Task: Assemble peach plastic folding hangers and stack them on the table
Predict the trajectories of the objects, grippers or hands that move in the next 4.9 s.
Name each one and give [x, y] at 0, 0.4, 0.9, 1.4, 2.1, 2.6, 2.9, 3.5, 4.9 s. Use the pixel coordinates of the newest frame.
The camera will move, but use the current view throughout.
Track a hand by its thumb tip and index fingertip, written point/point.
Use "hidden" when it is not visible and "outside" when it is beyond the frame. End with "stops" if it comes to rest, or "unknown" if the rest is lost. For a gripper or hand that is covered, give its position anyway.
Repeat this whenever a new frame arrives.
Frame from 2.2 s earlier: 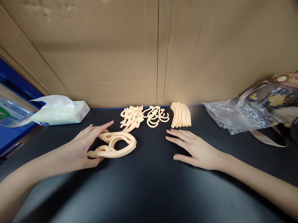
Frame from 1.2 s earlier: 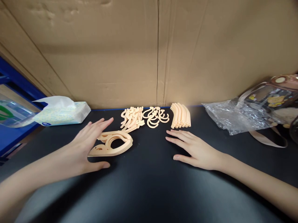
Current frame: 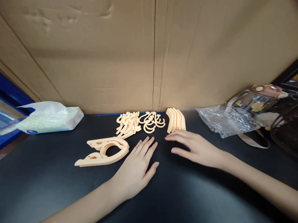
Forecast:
long curved peach hanger arm: hidden hidden hidden [181, 113] [167, 162] [166, 162] [166, 166] [166, 170] [169, 174]
long curved peach hanger arm: hidden hidden hidden [180, 112] [167, 157] [166, 157] [166, 162] [166, 166] [167, 168]
right hand: [174, 149]/[166, 139] [179, 111]/[183, 110] [175, 115]/[181, 112] [181, 114]/[182, 114] [172, 163]/[166, 158] [170, 166]/[166, 155] [172, 171]/[166, 162] [171, 176]/[166, 165] [160, 121]/[161, 123]

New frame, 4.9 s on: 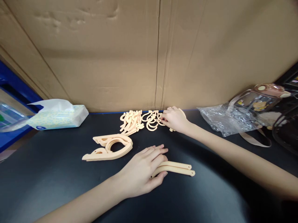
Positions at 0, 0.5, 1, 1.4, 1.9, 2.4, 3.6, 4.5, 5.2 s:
peach plastic hanger hook: hidden [164, 125] [173, 145] [176, 147] stops
left hand: [164, 174]/[169, 164] [164, 170]/[168, 167] [166, 172]/[164, 167] [166, 173]/[164, 168] [166, 175]/[163, 164] [134, 119]/[126, 123] [133, 128]/[121, 128] [134, 124]/[126, 126] [133, 125]/[126, 127]
right hand: [162, 119]/[163, 121] [168, 126]/[169, 129] [181, 150]/[183, 154] [180, 152]/[185, 155] [179, 155]/[185, 154] [186, 139]/[190, 142] [191, 140]/[194, 147] [190, 141]/[193, 148] [189, 141]/[192, 148]

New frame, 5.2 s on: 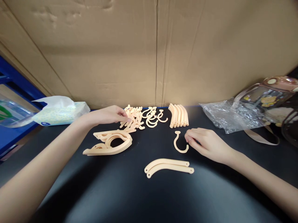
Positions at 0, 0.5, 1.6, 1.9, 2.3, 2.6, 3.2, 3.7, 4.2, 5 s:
pair of short notched peach hanger pieces: [129, 120] [133, 125] [157, 136] [159, 138] [155, 142] stops
left hand: [131, 121]/[125, 123] [135, 132]/[128, 130] [156, 137]/[149, 141] [152, 143]/[151, 143] [142, 148]/[147, 145] [145, 149]/[153, 143] [146, 149]/[152, 142] [138, 146]/[144, 130] [89, 154]/[103, 126] [90, 148]/[99, 125]
right hand: [188, 138]/[191, 145] [188, 138]/[192, 145] [188, 138]/[191, 145] [186, 141]/[184, 145] [176, 156]/[165, 144] [176, 155]/[165, 141] [175, 157]/[164, 142] [180, 149]/[169, 136] [189, 140]/[181, 135] [188, 141]/[179, 137]

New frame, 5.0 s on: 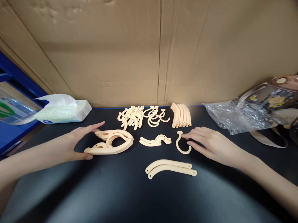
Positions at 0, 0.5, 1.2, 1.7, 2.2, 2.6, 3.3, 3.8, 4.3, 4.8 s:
long curved peach hanger arm: [172, 168] [172, 168] [172, 168] [172, 168] [173, 171] [166, 186] [152, 158] [154, 156] [155, 160] [155, 160]
peach plastic hanger hook: [177, 146] [177, 146] [177, 146] [178, 145] [181, 146] [192, 138] [181, 131] [175, 130] [177, 133] [176, 133]
left hand: [91, 147]/[100, 123] [90, 148]/[100, 123] [160, 175]/[164, 167] [157, 179]/[156, 173] [156, 178]/[155, 177] [156, 169]/[154, 167] [154, 154]/[155, 164] [155, 158]/[156, 158] [158, 158]/[155, 165] [156, 162]/[160, 161]
right hand: [191, 142]/[182, 138] [191, 142]/[183, 138] [190, 141]/[179, 138] [188, 139]/[178, 136] [188, 139]/[182, 139] [184, 141]/[183, 142] [178, 141]/[180, 147] [173, 139]/[173, 141] [175, 142]/[175, 142] [174, 141]/[167, 130]

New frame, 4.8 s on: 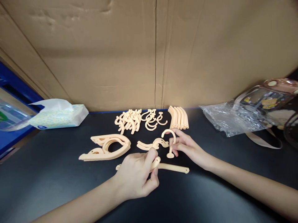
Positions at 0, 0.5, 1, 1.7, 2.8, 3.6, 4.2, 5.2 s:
long curved peach hanger arm: [153, 165] [156, 160] [158, 159] [159, 160] [160, 161] [161, 162] [159, 162] [163, 158]
left hand: [153, 168]/[157, 166] [157, 163]/[163, 159] [159, 163]/[164, 156] [160, 163]/[165, 156] [162, 165]/[168, 155] [164, 164]/[165, 158] [162, 165]/[165, 157] [163, 163]/[165, 155]

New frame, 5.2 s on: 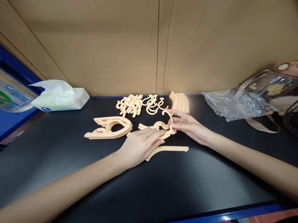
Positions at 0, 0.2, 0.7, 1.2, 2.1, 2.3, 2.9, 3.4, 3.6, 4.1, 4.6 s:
long curved peach hanger arm: [162, 137] [162, 138] [162, 138] [161, 138] [163, 140] [163, 139] [163, 138] [163, 139] [163, 138] [161, 137] [147, 133]
peach plastic hanger hook: [171, 118] [171, 118] [172, 118] [172, 118] [171, 119] [171, 118] [172, 117] [172, 118] [171, 118] [175, 117] [158, 112]
left hand: [162, 140]/[164, 134] [162, 141]/[165, 135] [163, 142]/[163, 136] [162, 142]/[162, 136] [163, 143]/[164, 136] [163, 143]/[163, 136] [162, 142]/[161, 138] [162, 142]/[161, 139] [162, 142]/[162, 137] [161, 140]/[161, 136] [154, 134]/[157, 128]
right hand: [172, 126]/[164, 111] [172, 126]/[164, 110] [172, 126]/[165, 111] [171, 127]/[167, 113] [170, 127]/[166, 114] [170, 127]/[166, 114] [169, 126]/[166, 112] [169, 127]/[164, 112] [169, 127]/[165, 112] [169, 127]/[169, 114] [164, 152]/[161, 145]

